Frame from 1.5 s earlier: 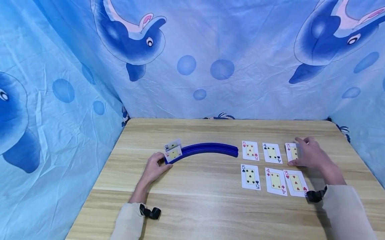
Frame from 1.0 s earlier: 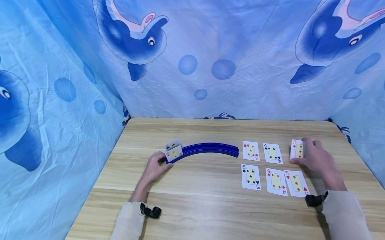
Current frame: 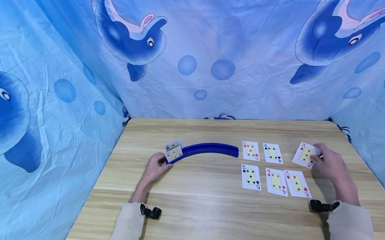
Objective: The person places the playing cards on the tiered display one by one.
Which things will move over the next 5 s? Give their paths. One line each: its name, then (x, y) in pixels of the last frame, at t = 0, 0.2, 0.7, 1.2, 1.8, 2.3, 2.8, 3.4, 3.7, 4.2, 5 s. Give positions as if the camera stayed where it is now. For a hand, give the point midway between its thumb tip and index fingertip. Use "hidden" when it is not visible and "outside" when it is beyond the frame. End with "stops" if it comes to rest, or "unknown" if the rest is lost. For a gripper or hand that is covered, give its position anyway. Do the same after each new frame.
three of diamonds playing card: (306, 155) (307, 157) (307, 158) (291, 153) (264, 147) (241, 144) (225, 140) (209, 136) (202, 137) (196, 138) (193, 140)
right hand: (313, 152) (315, 154) (314, 155) (297, 150) (267, 144) (243, 141) (226, 135) (208, 132) (201, 132) (195, 134) (192, 138)

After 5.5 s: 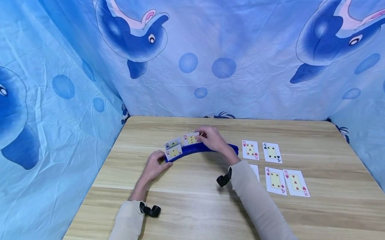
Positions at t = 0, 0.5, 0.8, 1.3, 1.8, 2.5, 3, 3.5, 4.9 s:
right hand: (191, 136) (194, 135) (200, 135) (215, 143) (230, 150) (257, 155) (276, 160) (285, 164) (293, 187)

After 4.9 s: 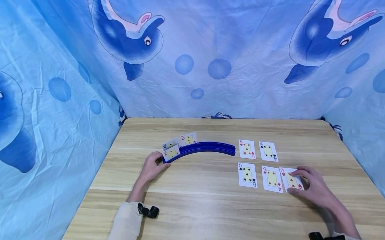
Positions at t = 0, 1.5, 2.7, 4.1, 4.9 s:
three of hearts playing card: (292, 180) (293, 181) (295, 180) (302, 177) (287, 166)
right hand: (289, 184) (288, 181) (292, 180) (309, 173) (294, 164)

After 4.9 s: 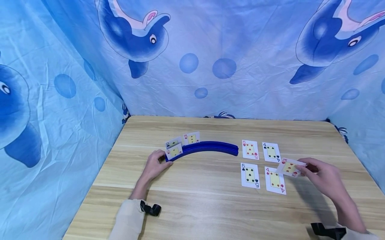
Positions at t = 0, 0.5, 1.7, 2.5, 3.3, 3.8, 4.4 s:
three of hearts playing card: (291, 167) (272, 157) (222, 139) (202, 139) (194, 143) stops
right hand: (298, 166) (278, 155) (224, 135) (203, 136) (195, 139) (193, 142) (193, 142)

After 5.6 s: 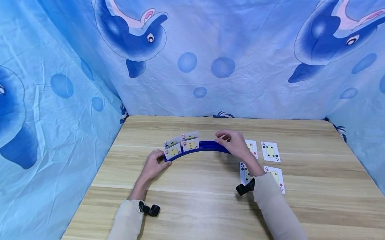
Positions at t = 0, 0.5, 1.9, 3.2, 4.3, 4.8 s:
right hand: (212, 138) (231, 137) (265, 151) (265, 156) stops

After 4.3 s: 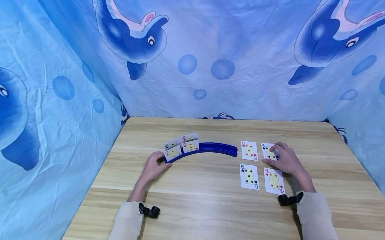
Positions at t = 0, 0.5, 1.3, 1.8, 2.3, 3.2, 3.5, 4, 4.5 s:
four of spades playing card: (271, 153) (271, 153) (271, 154) (273, 153) (277, 155) (271, 150) (263, 149) (251, 141) (236, 137)
right hand: (265, 157) (265, 157) (266, 155) (270, 152) (275, 150) (274, 148) (266, 146) (254, 138) (237, 133)

